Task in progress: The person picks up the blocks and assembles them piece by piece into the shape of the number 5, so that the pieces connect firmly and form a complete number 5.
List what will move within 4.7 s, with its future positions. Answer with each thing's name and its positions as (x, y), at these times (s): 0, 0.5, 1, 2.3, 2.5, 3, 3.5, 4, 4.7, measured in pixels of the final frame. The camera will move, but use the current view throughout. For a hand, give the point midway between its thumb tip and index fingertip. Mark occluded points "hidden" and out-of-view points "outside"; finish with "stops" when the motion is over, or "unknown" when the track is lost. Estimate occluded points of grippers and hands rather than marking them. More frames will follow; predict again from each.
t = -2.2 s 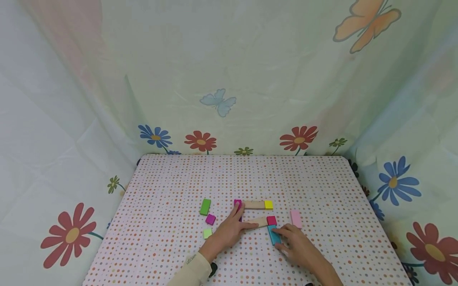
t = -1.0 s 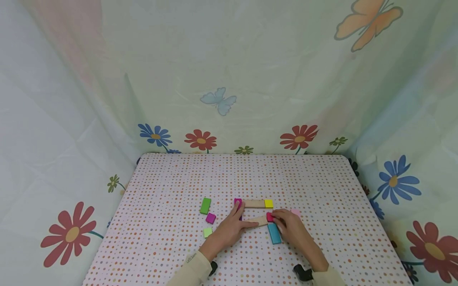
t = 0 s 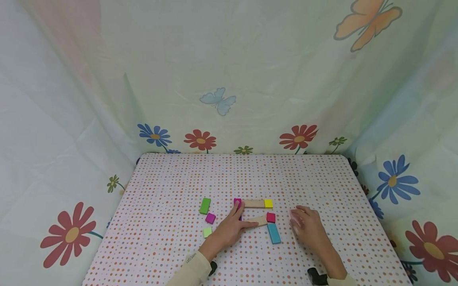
light pink rectangular block: (295, 218) (295, 219) (295, 218) (255, 248) stops
right hand: (302, 216) (302, 221) (301, 220) (261, 252) (267, 235) (279, 222) stops

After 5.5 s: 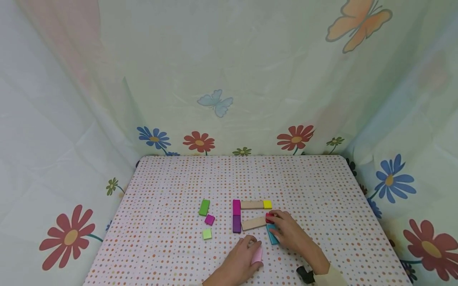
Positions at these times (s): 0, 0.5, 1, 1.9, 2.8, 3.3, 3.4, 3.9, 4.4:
light pink rectangular block: (257, 254) (257, 254) (254, 252) (266, 257) (271, 255) stops
left hand: (272, 254) (271, 254) (266, 252) (279, 257) (284, 254) (285, 253) (286, 254) (285, 255) (274, 243)

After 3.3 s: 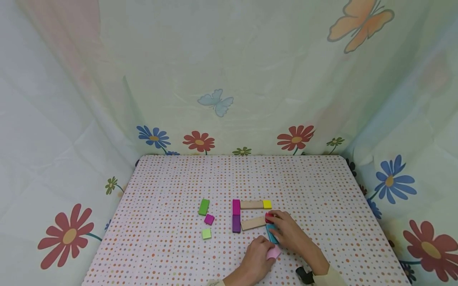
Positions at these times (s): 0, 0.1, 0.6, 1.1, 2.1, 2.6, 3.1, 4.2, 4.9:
green rectangular block: (204, 207) (204, 207) (204, 207) (204, 207) (205, 206) (205, 206) (202, 205) (237, 256) (238, 259)
left hand: (285, 253) (285, 254) (284, 255) (273, 244) (216, 205) (216, 206) (212, 206) (248, 257) (249, 261)

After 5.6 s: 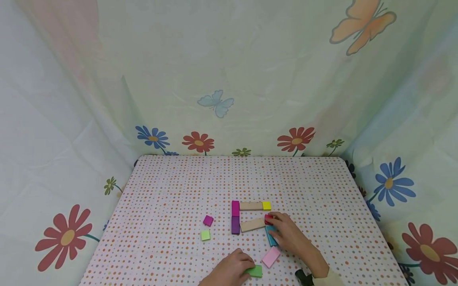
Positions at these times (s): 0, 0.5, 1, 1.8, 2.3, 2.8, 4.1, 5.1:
light green cube: (205, 235) (205, 235) (205, 235) (205, 235) (206, 236) (207, 236) (233, 263) (236, 264)
left hand: (264, 271) (266, 270) (267, 270) (244, 240) (224, 235) (220, 237) (245, 264) (248, 266)

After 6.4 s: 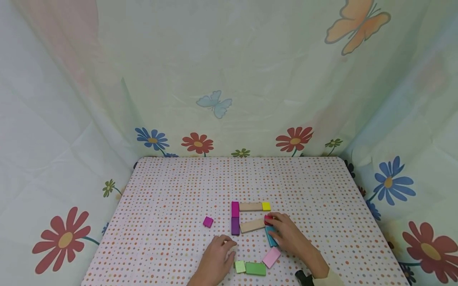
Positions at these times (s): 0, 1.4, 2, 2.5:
magenta cube: (208, 222) (220, 234) (229, 254) (231, 255)
left hand: (246, 249) (234, 235) (243, 256) (243, 256)

